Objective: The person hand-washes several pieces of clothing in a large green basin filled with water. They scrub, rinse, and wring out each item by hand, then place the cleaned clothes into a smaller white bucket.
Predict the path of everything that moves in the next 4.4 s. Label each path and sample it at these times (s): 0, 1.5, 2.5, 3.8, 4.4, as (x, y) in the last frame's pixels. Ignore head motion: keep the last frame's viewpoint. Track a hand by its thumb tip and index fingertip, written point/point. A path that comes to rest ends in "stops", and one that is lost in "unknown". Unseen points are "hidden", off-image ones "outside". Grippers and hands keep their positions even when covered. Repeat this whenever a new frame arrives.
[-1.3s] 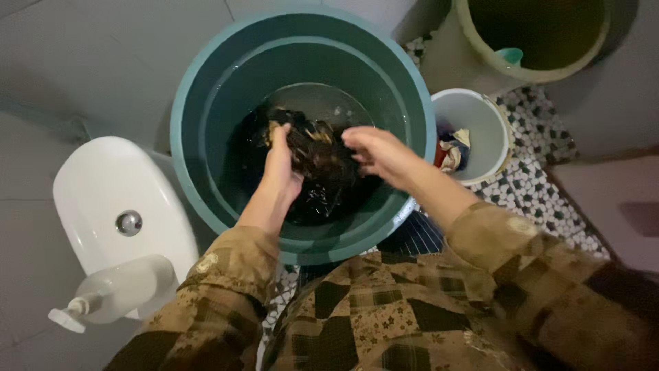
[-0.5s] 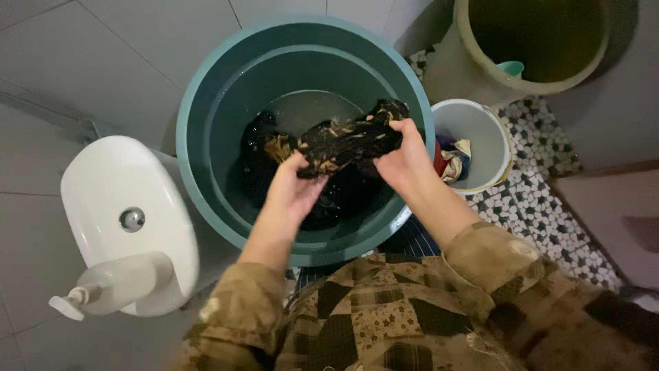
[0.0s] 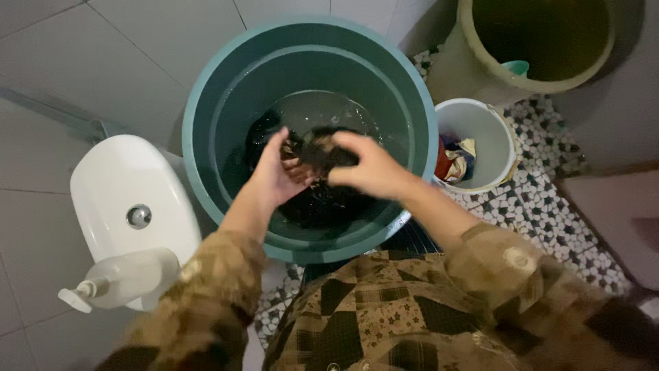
black and gold patterned garment: (321, 153) (337, 173) (339, 157) stops
left hand: (287, 134)/(305, 153) (303, 182)/(302, 203) (306, 105)/(285, 98) (308, 127)/(325, 132) (311, 113)/(324, 128)
right hand: (329, 176)/(321, 151) (379, 155)/(373, 161) (386, 153)/(390, 160) (356, 151)/(379, 133) (347, 154)/(352, 163)

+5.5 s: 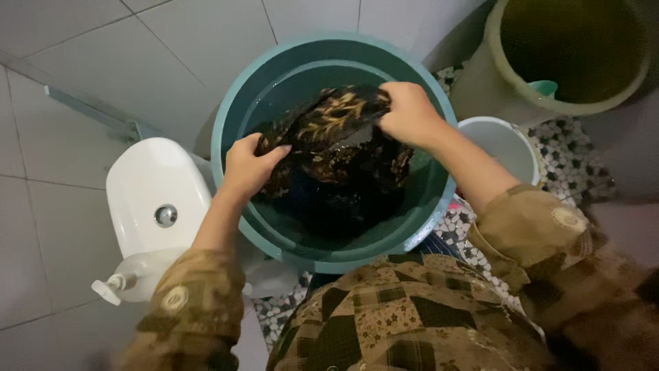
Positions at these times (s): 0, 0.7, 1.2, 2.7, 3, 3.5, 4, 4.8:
black and gold patterned garment: (332, 129) (338, 114) (355, 111) (376, 144) (368, 139) (381, 152) (375, 169) (372, 158)
left hand: (288, 149)/(276, 144) (339, 91)/(337, 78) (371, 163)/(358, 99) (393, 164)/(379, 146) (381, 171)/(375, 159) (375, 180)/(393, 176) (393, 184)/(386, 186) (397, 172)/(392, 174)
right hand: (384, 116)/(380, 103) (353, 151)/(346, 104) (358, 98)/(350, 77) (370, 96)/(379, 98) (372, 66)/(365, 77) (464, 80)/(371, 35) (355, 106)/(364, 115) (352, 96)/(355, 104)

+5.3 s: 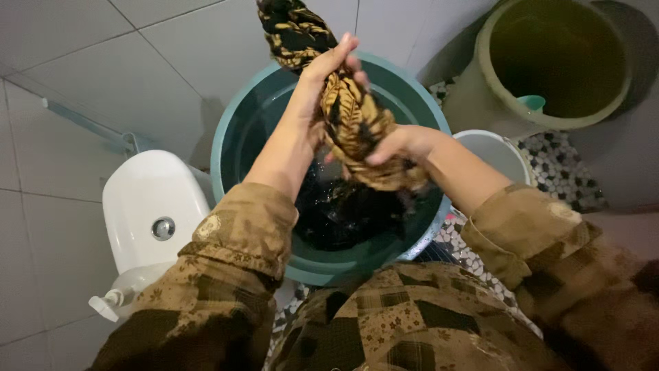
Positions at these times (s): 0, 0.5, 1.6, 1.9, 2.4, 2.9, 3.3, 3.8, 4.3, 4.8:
black and gold patterned garment: (348, 108) (328, 135) (328, 127) (327, 141) (350, 125) (352, 123) (355, 146) (356, 148) (345, 149) (326, 146)
left hand: (343, 39)/(351, 48) (325, 116)/(326, 122) (339, 86)/(334, 95) (337, 102)/(334, 111) (329, 146)/(348, 144) (372, 172)/(354, 176) (369, 165)/(372, 156) (365, 171)/(365, 162) (357, 105)/(372, 108) (342, 138)/(337, 142)
right hand: (374, 156)/(332, 146) (330, 176)/(348, 164) (319, 169)/(325, 165) (322, 176)/(330, 172) (328, 98)/(330, 100) (335, 137)/(340, 143) (343, 99)/(339, 109) (338, 119)/(334, 124) (366, 170)/(347, 179) (344, 188)/(351, 180)

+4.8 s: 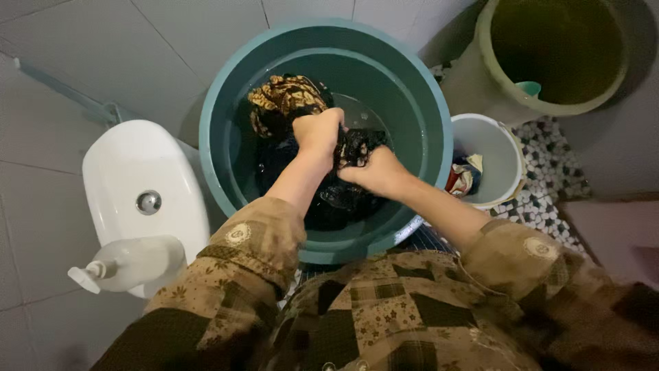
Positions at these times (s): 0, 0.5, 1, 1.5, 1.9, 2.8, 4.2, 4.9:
black and gold patterned garment: (324, 129) (329, 123) (309, 105) (342, 127) (358, 116) (357, 94) (340, 147) (336, 112)
left hand: (341, 120)/(336, 125) (318, 87)/(318, 100) (354, 98)/(340, 99) (326, 79)/(331, 88) (373, 63)/(370, 80) (341, 97)/(347, 98) (339, 173)/(341, 172) (289, 121)/(287, 105)
right hand: (342, 175)/(349, 166) (406, 111)/(364, 140) (364, 113)/(356, 121) (406, 83)/(349, 118) (380, 91)/(314, 120) (389, 144)/(386, 134) (409, 92)/(396, 73) (392, 144)/(378, 106)

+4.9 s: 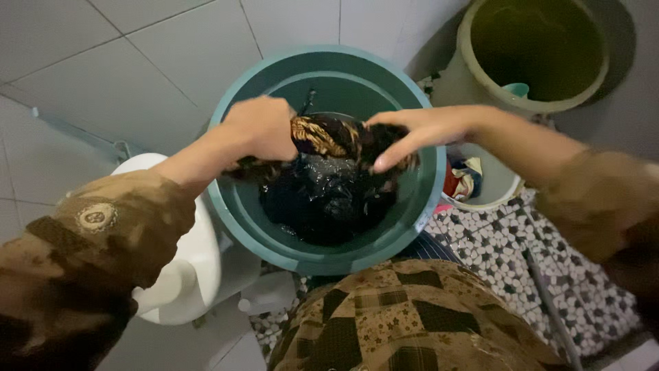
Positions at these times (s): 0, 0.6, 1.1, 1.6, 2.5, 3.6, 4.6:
black and gold patterned garment: (327, 139) (339, 128) (329, 133) (331, 108) (313, 100) (432, 146) (456, 178)
left hand: (283, 152)/(281, 138) (282, 88)/(278, 81) (277, 88)/(282, 84) (283, 118)/(291, 99) (301, 128)/(285, 115) (455, 134)/(446, 124) (394, 190)/(395, 192)
right hand: (382, 163)/(367, 129) (403, 106)/(321, 142) (350, 153)/(324, 181) (373, 143)/(365, 113) (371, 85)/(361, 55) (403, 198)/(511, 126) (487, 173)/(503, 155)

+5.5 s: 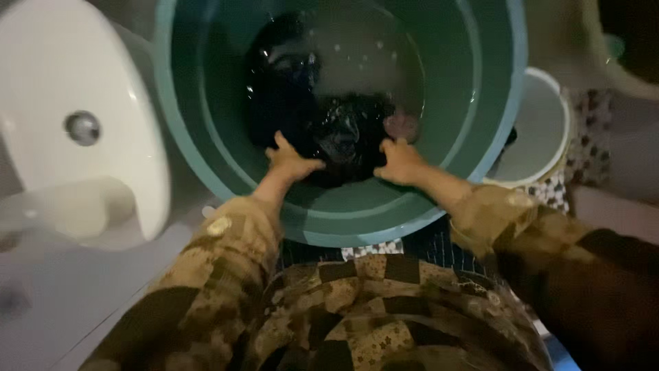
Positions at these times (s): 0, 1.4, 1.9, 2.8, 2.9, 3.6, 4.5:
dark navy garment: (345, 163) (400, 118) (449, 67) (372, 52) (388, 49) (415, 103) (400, 106)
left hand: (321, 165)/(273, 132) (378, 171)/(346, 99) (343, 79)/(350, 62) (376, 16)/outside (395, 30)/outside (429, 126)/(429, 97) (409, 111)/(393, 101)
right hand: (376, 173)/(385, 147) (413, 116)/(409, 104) (516, 37)/(474, 33) (418, 105)/(457, 77) (380, 125)/outside (406, 20)/(416, 1) (399, 22)/(408, 13)

